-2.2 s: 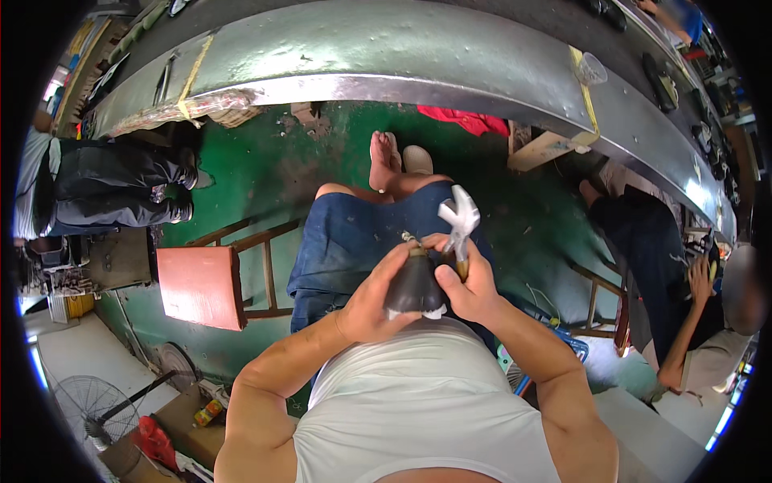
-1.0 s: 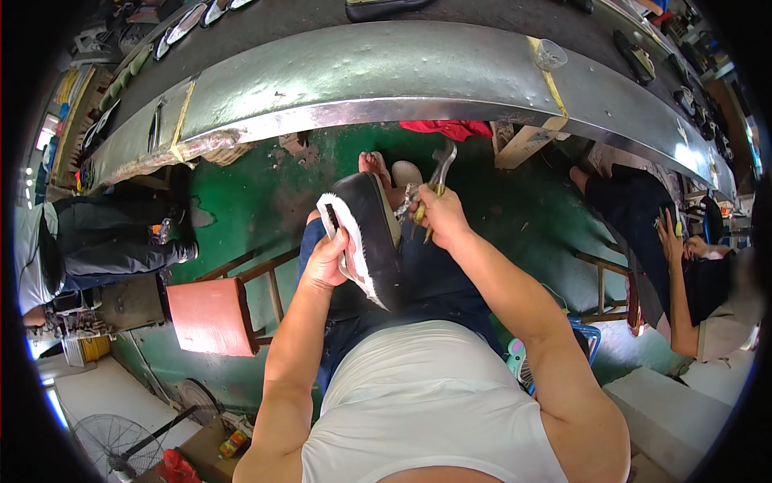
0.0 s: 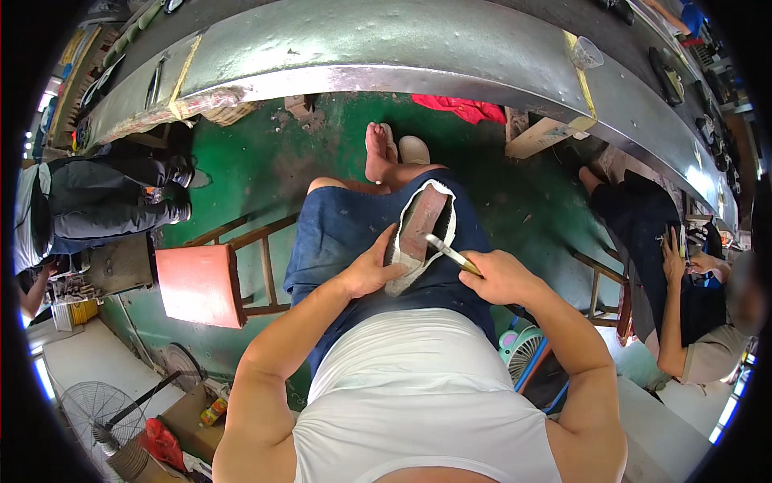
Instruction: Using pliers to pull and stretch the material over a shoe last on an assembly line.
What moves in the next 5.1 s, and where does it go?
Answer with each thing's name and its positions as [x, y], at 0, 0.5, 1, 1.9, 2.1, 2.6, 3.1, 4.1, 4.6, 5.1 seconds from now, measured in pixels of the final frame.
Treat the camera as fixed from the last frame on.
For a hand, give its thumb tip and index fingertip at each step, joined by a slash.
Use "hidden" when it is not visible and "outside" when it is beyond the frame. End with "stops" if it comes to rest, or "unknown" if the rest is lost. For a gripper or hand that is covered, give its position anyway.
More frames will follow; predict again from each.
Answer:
metal lasting pliers: [454, 255] [426, 251] [439, 225] [433, 221] [417, 235] [473, 237] [458, 238] [436, 242] [463, 246] [443, 220]
black shoe on a last: [419, 235] [418, 236] [422, 230] [419, 233] [418, 232] [407, 209] [413, 229] [414, 237] [421, 237] [421, 240]
left hand: [406, 271]/[396, 225] [389, 221]/[403, 225] [400, 227]/[400, 209] [399, 249]/[390, 227] [400, 256]/[393, 228] [385, 241]/[374, 185] [396, 187]/[415, 196] [406, 213]/[410, 207] [428, 216]/[423, 212] [434, 224]/[417, 215]
right hand: [464, 276]/[465, 263] [448, 274]/[453, 264] [456, 249]/[462, 234] [437, 244]/[449, 247] [428, 255]/[441, 257] [465, 261]/[462, 256] [462, 265]/[460, 257] [437, 263]/[449, 261] [465, 263]/[459, 277] [450, 232]/[466, 241]

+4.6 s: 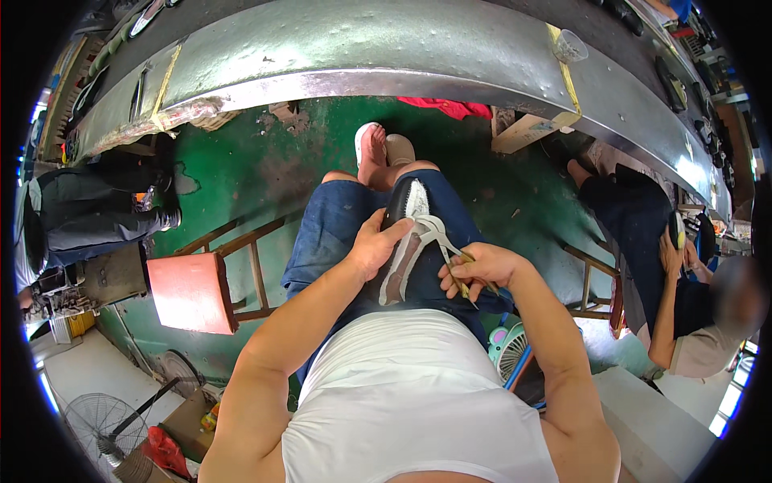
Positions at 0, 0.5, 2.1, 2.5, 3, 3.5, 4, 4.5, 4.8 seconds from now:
metal lasting pliers: [446, 248] [425, 222] [432, 274] [436, 276] [431, 222] [497, 59] [490, 31] [489, 32] [496, 32]
black shoe on a last: [404, 239] [404, 244] [408, 239] [409, 237] [405, 234] [391, 211] outside outside outside
left hand: [410, 219]/[406, 213] [416, 226]/[400, 216] [410, 247]/[388, 210] [401, 258]/[375, 212] [405, 270]/[378, 213] [402, 198]/[388, 178] outside outside outside
right hand: [448, 266]/[443, 278] [432, 235]/[449, 242] [454, 290]/[457, 286] [462, 292]/[466, 286] [435, 231]/[445, 245] [507, 83]/[522, 69] [504, 45]/[516, 34] stops

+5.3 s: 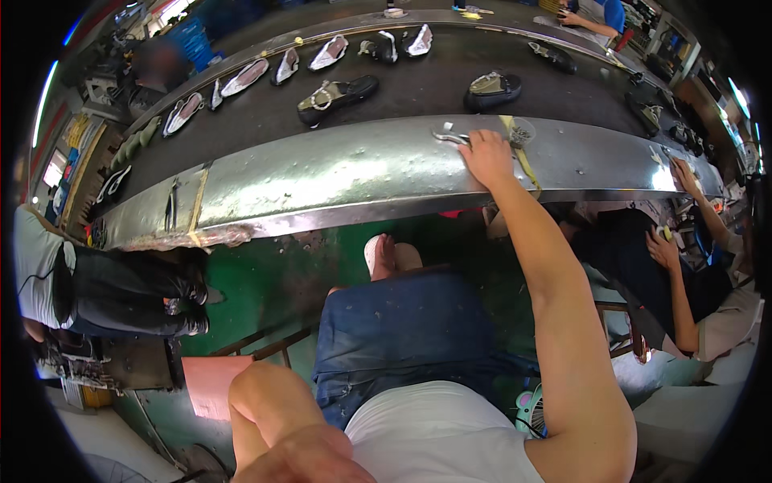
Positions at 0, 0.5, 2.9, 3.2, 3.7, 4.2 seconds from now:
metal lasting pliers: [456, 138] [457, 136] [465, 134] [486, 135] stops
right hand: [460, 148]/[471, 137] [468, 145]/[478, 134] [478, 144]/[488, 133] [497, 143]/[505, 133] unknown

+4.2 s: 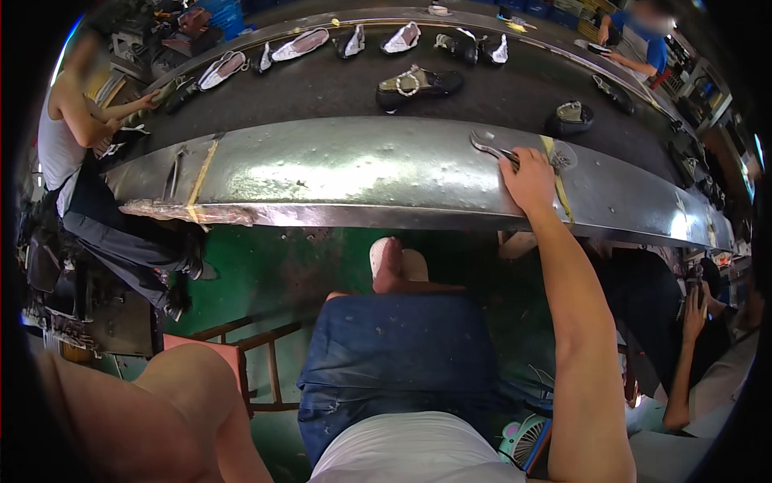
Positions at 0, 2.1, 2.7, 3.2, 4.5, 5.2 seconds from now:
metal lasting pliers: [496, 149] [507, 156] [523, 163] [517, 159] [513, 158] [511, 179]
right hand: [504, 159]/[516, 150] [522, 165]/[533, 158] [526, 169]/[537, 161] [527, 166]/[536, 157] [523, 166]/[533, 158] [520, 209]/[533, 173]

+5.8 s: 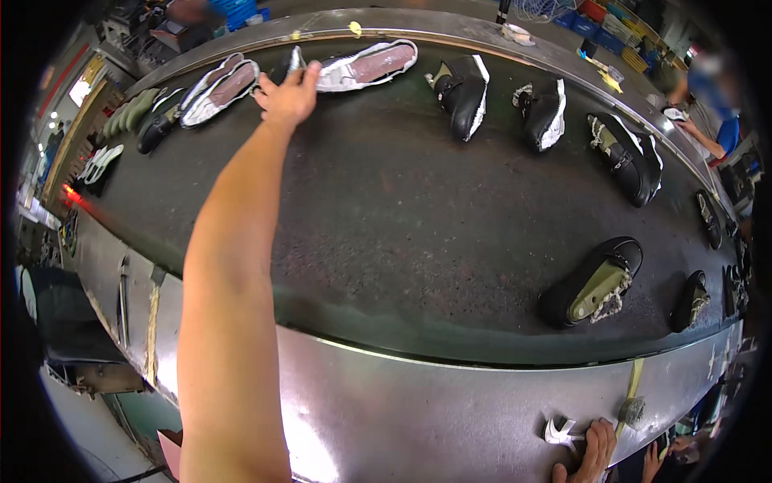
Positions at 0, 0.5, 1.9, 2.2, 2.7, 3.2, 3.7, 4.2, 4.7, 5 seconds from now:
metal lasting pliers: [567, 436] [558, 436] [537, 412] [543, 408] outside outside outside outside stops
black shoe on a last: [365, 66] [337, 68] [277, 465] hidden outside outside outside outside outside outside
black shoe on a last: [287, 69] [291, 71] [206, 309] [211, 338] stops
left hand: [324, 71]/[303, 67] [345, 94]/[308, 98] [314, 318]/[285, 262] outside/[341, 465] outside outside outside/[370, 477] outside/[374, 474] outside/[376, 468] outside/[382, 468]
right hand: [563, 461]/[593, 427] [555, 461]/[586, 428] [544, 429]/[570, 407] [543, 424]/[566, 405] outside outside outside outside outside outside

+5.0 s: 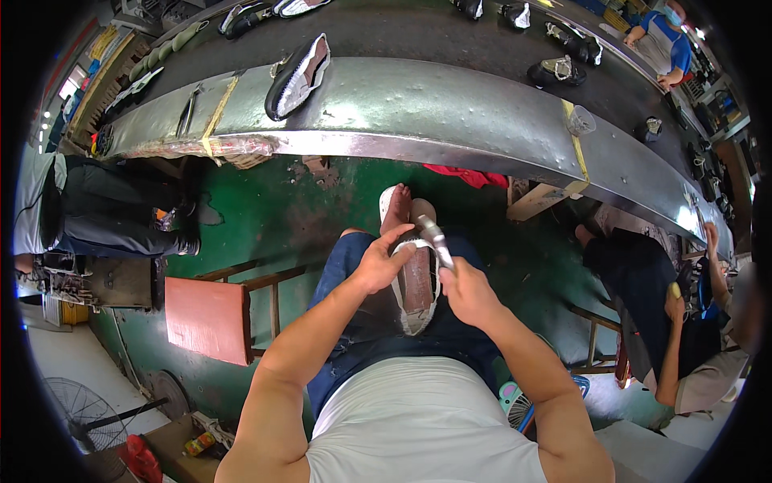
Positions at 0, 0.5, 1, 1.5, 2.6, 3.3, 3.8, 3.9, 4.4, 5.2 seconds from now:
metal lasting pliers: [438, 245] [461, 260] [470, 298] [437, 312] [455, 277] [455, 249] [446, 291] [451, 293] [486, 287] [445, 299]
black shoe on a last: [415, 285] [430, 281] [431, 284] [431, 285] [436, 276] [433, 274] [434, 282] [434, 281] [423, 267] [426, 287]
left hand: [411, 249]/[411, 228] [415, 281]/[412, 268] [423, 319]/[406, 275] [402, 285]/[406, 277] [417, 283]/[410, 264] [428, 291]/[431, 264] [422, 300]/[405, 271] [422, 311]/[407, 274] [437, 272]/[433, 206] [408, 269]/[422, 264]
right hand: [444, 271]/[448, 275] [445, 288]/[462, 277] [478, 317]/[478, 300] [458, 329]/[463, 320] [480, 300]/[476, 269] [460, 278]/[469, 276] [454, 302]/[465, 301] [458, 308]/[466, 305] [478, 312]/[477, 307] [467, 320]/[465, 294]

